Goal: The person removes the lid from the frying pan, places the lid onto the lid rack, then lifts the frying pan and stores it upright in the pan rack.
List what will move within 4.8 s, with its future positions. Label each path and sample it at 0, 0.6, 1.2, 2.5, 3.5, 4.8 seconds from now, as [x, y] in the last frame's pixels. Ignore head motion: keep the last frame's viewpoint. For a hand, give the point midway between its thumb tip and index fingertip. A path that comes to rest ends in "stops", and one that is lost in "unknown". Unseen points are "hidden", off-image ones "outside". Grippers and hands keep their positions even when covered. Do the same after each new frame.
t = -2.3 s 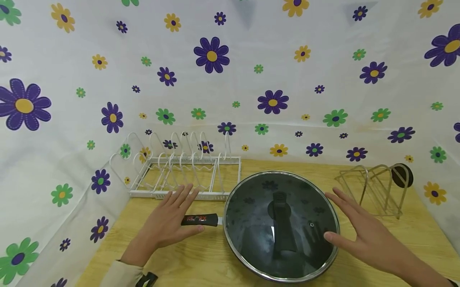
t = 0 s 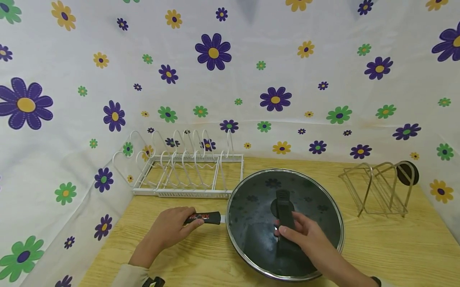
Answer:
glass lid with black handle: [285, 224] [285, 224] [285, 224] [285, 224] [284, 223] [307, 193]
right hand: [272, 212] [269, 211] [265, 213] [266, 212] [266, 212] [282, 200]

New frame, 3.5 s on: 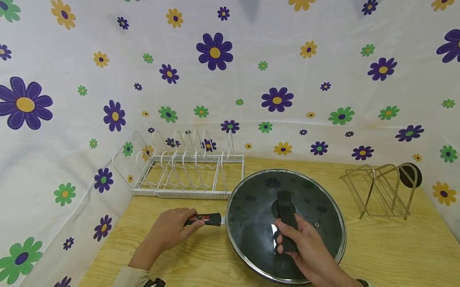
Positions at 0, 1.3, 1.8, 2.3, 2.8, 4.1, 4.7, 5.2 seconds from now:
glass lid with black handle: [286, 226] [309, 195] [323, 185] [337, 175] [351, 168] [402, 155] [427, 154] [455, 153]
left hand: [194, 218] [194, 219] [194, 219] [194, 219] [200, 206] [275, 166] [294, 159] [315, 153]
right hand: [267, 213] [284, 202] [292, 197] [300, 193] [309, 188] [347, 186] [370, 181] [393, 178]

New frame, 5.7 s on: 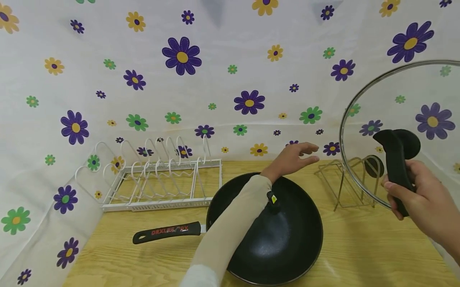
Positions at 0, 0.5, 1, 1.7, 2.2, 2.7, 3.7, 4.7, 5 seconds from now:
glass lid with black handle: [417, 142] [419, 144] [420, 148] [417, 149] [410, 149] [399, 149] [382, 155] [376, 156] [375, 157]
left hand: [306, 154] [318, 159] [322, 161] [324, 162] [323, 162] stops
right hand: [371, 170] [374, 171] [370, 173] [367, 171] [357, 171] [347, 170] [339, 172] [335, 170] [335, 171]

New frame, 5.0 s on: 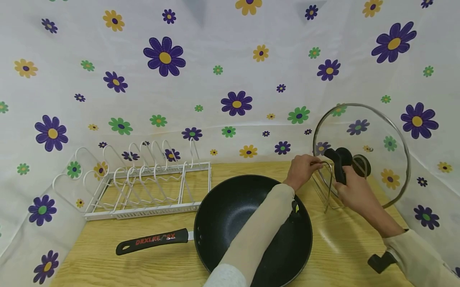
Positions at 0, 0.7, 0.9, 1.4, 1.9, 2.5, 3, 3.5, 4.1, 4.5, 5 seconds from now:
glass lid with black handle: [362, 156] [360, 157] [359, 156] [356, 157] [351, 157] [349, 159] [344, 165] stops
left hand: [310, 163] [309, 163] [309, 163] [309, 163] [307, 164] [307, 164] [298, 164] [280, 167] [223, 181] [180, 195] [164, 215]
right hand: [324, 171] [323, 172] [322, 173] [318, 175] [315, 176] [310, 177] [309, 175] [317, 182] [311, 189] [298, 192] [286, 199]

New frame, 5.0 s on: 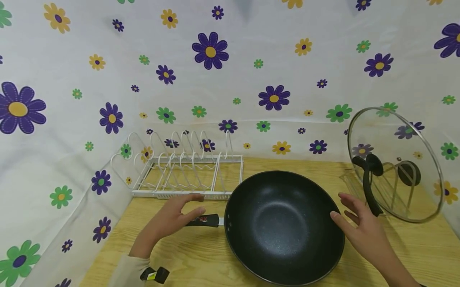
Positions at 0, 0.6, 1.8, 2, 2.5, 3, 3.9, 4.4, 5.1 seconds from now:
black frying pan: [285, 227] [285, 227] [288, 216] [287, 215] [287, 212] [286, 210] [286, 205] [287, 200] [288, 194]
left hand: [200, 199] [199, 211] [205, 210] [204, 211] [206, 215] [206, 219] [213, 225] [217, 223] [222, 225]
right hand: [321, 197] [321, 197] [319, 190] [317, 189] [314, 183] [311, 178] [307, 170] [306, 165] [302, 157]

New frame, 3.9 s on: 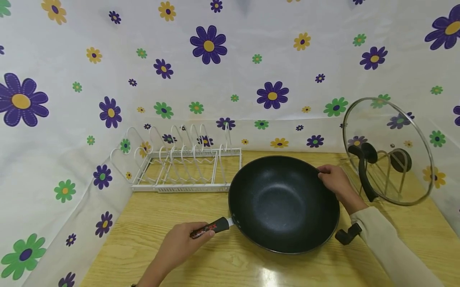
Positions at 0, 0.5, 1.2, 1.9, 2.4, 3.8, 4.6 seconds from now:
black frying pan: [284, 204] [285, 199] [286, 193] [288, 189] [290, 187] stops
left hand: [207, 223] [212, 222] [218, 223] [228, 232] [238, 239] [278, 253] [270, 228]
right hand: [305, 169] [304, 165] [300, 157] [296, 151] [291, 148] [278, 140] [294, 155]

